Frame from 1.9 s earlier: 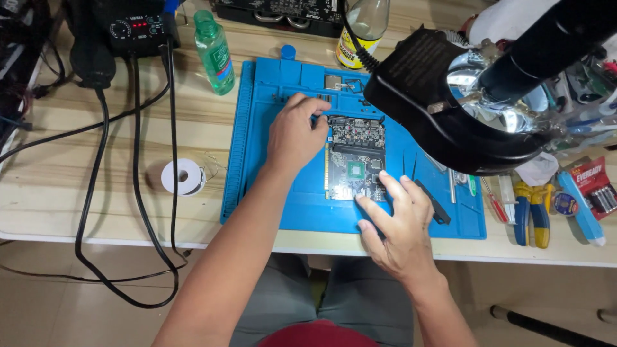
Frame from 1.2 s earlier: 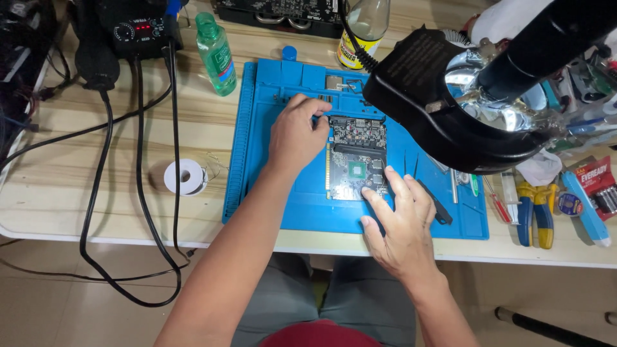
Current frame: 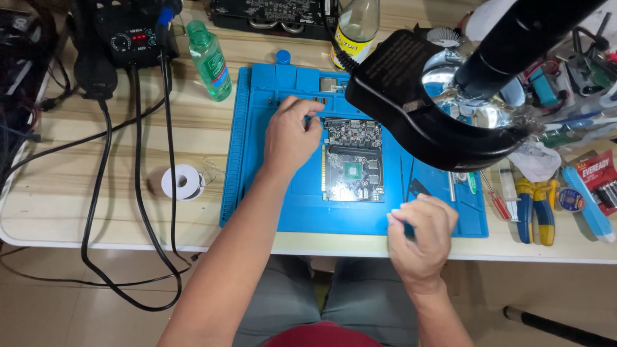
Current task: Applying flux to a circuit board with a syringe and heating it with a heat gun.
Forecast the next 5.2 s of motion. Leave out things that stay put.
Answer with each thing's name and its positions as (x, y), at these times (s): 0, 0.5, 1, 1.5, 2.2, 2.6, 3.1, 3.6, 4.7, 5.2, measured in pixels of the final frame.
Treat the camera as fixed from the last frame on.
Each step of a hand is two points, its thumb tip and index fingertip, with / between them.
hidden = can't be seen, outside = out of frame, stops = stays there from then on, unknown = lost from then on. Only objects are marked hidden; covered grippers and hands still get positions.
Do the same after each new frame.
left hand: (313, 118)/(322, 108) (308, 116)/(318, 102) (291, 101)/(297, 88) (291, 91)/(285, 107) (296, 95)/(299, 94) (313, 99)/(305, 104) (311, 113)/(305, 124) (313, 121)/(320, 113) stops
right hand: (396, 211)/(395, 215) (431, 221)/(424, 221) (437, 228)/(415, 234) (412, 216)/(407, 225) (412, 225)/(409, 235) (403, 219)/(403, 221) (374, 217)/(387, 199) (349, 227)/(366, 192) (352, 223)/(369, 196) (348, 225)/(362, 191)

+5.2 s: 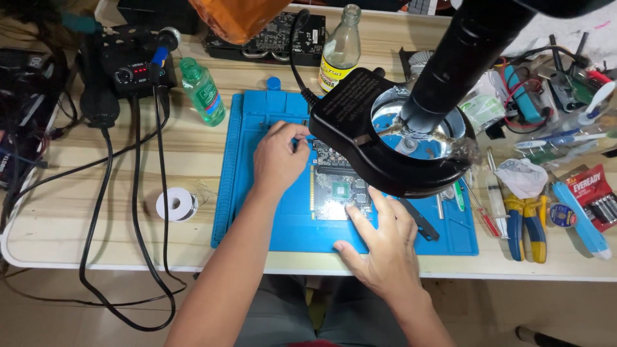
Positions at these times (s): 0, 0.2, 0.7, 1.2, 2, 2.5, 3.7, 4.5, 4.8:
left hand: (300, 142)/(308, 135) (301, 142)/(309, 134) (304, 140)/(298, 145) (315, 142)/(310, 132) (318, 143)/(313, 133) (316, 142)/(310, 132) (301, 140)/(295, 146) (300, 142)/(309, 133) (300, 142)/(308, 132)
right hand: (336, 244)/(350, 210) (341, 243)/(355, 214) (338, 254)/(352, 216) (341, 261)/(352, 226) (343, 264)/(351, 231) (344, 259)/(355, 229) (338, 259)/(347, 228) (338, 253)/(345, 228) (347, 247)/(350, 228)

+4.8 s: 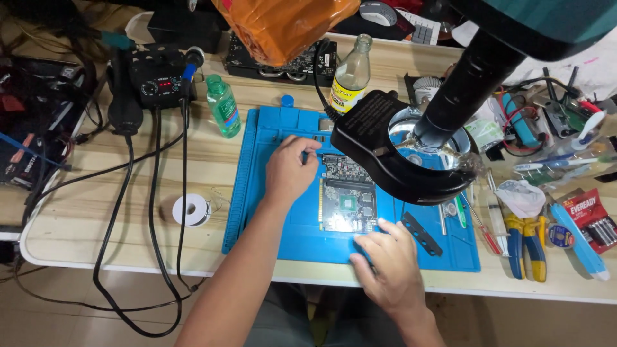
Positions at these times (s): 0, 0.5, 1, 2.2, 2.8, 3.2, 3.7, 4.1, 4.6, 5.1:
left hand: (311, 155)/(319, 146) (318, 147)/(314, 153) (315, 140)/(308, 155) (322, 158)/(316, 152) (319, 158)/(315, 157) (315, 157)/(310, 161) (290, 136)/(290, 125) (306, 134)/(303, 138) (308, 135)/(309, 139) (312, 137)/(312, 142)
right hand: (353, 257)/(357, 238) (400, 252)/(393, 251) (387, 242)/(391, 226) (358, 256)/(360, 239) (361, 257)/(361, 241) (371, 254)/(366, 243) (392, 246)/(390, 243) (364, 276)/(368, 268) (365, 288)/(369, 273) (365, 286)/(370, 272)

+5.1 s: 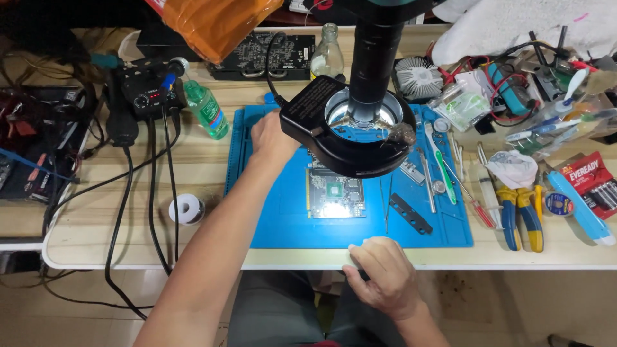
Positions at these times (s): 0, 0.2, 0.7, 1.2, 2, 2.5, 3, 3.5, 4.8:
black tweezers: (386, 203) (386, 203) (386, 203) (386, 203) (386, 203) (386, 203) hidden hidden (401, 196)
left hand: (292, 129)/(294, 134) (292, 129)/(296, 135) (295, 143)/(291, 150) (325, 197)/(312, 206) (347, 196)/(338, 204) (338, 213)/(338, 205) (341, 211)/(345, 200) (344, 211)/(345, 204) (317, 199)/(311, 176)
right hand: (345, 266)/(351, 252) (345, 265)/(351, 252) (347, 261)/(351, 249) (349, 256)/(352, 245) (383, 234)/(395, 229) (405, 231)/(409, 240) (420, 229)/(420, 227) (402, 221)/(405, 216) (379, 196)/(377, 190)

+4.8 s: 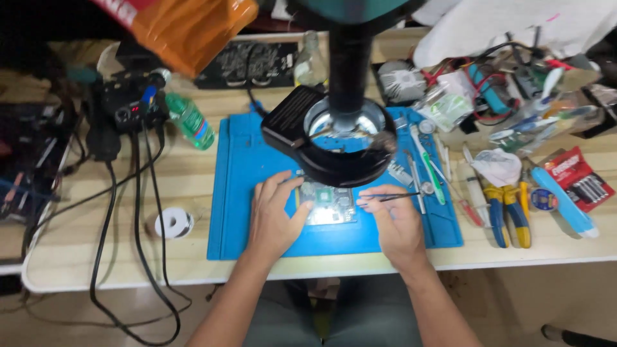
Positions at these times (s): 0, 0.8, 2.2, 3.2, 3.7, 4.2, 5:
black tweezers: (392, 197) (376, 207) (371, 208) (367, 208) (369, 208) (370, 208) (374, 207)
left hand: (308, 204)/(302, 181) (306, 207)/(305, 191) stops
right hand: (370, 198)/(368, 193) (352, 213)/(354, 203) (353, 211)/(353, 201) (360, 213)/(352, 208) (355, 213)/(354, 203) stops

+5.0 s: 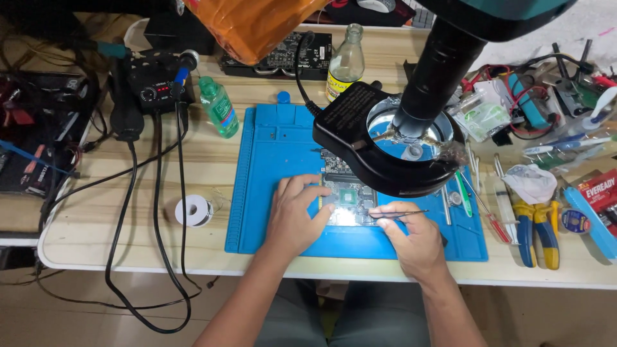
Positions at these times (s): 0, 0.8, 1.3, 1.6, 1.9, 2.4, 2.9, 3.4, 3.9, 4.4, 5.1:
black tweezers: (397, 214) (398, 215) (398, 215) (398, 215) (398, 215) (400, 215) (409, 225) (403, 230) (402, 235) (408, 233) (406, 232)
left hand: (329, 207)/(330, 195) (331, 208)/(330, 196) (331, 208)/(331, 196) (330, 208)/(330, 196) (330, 208)/(330, 196) (331, 208)/(330, 196) (328, 204)/(328, 193) (326, 207)/(332, 208) (347, 252)/(346, 250) (346, 249)/(349, 241) (345, 247)/(347, 235)
right hand: (379, 217)/(380, 208) (379, 218)/(380, 209) (379, 218)/(380, 209) (379, 219)/(380, 210) (379, 219)/(380, 209) (380, 219)/(382, 208) (388, 223)/(393, 216) (383, 228)/(386, 222) (379, 230)/(382, 225) (383, 228)/(385, 225) (385, 227)/(382, 224)

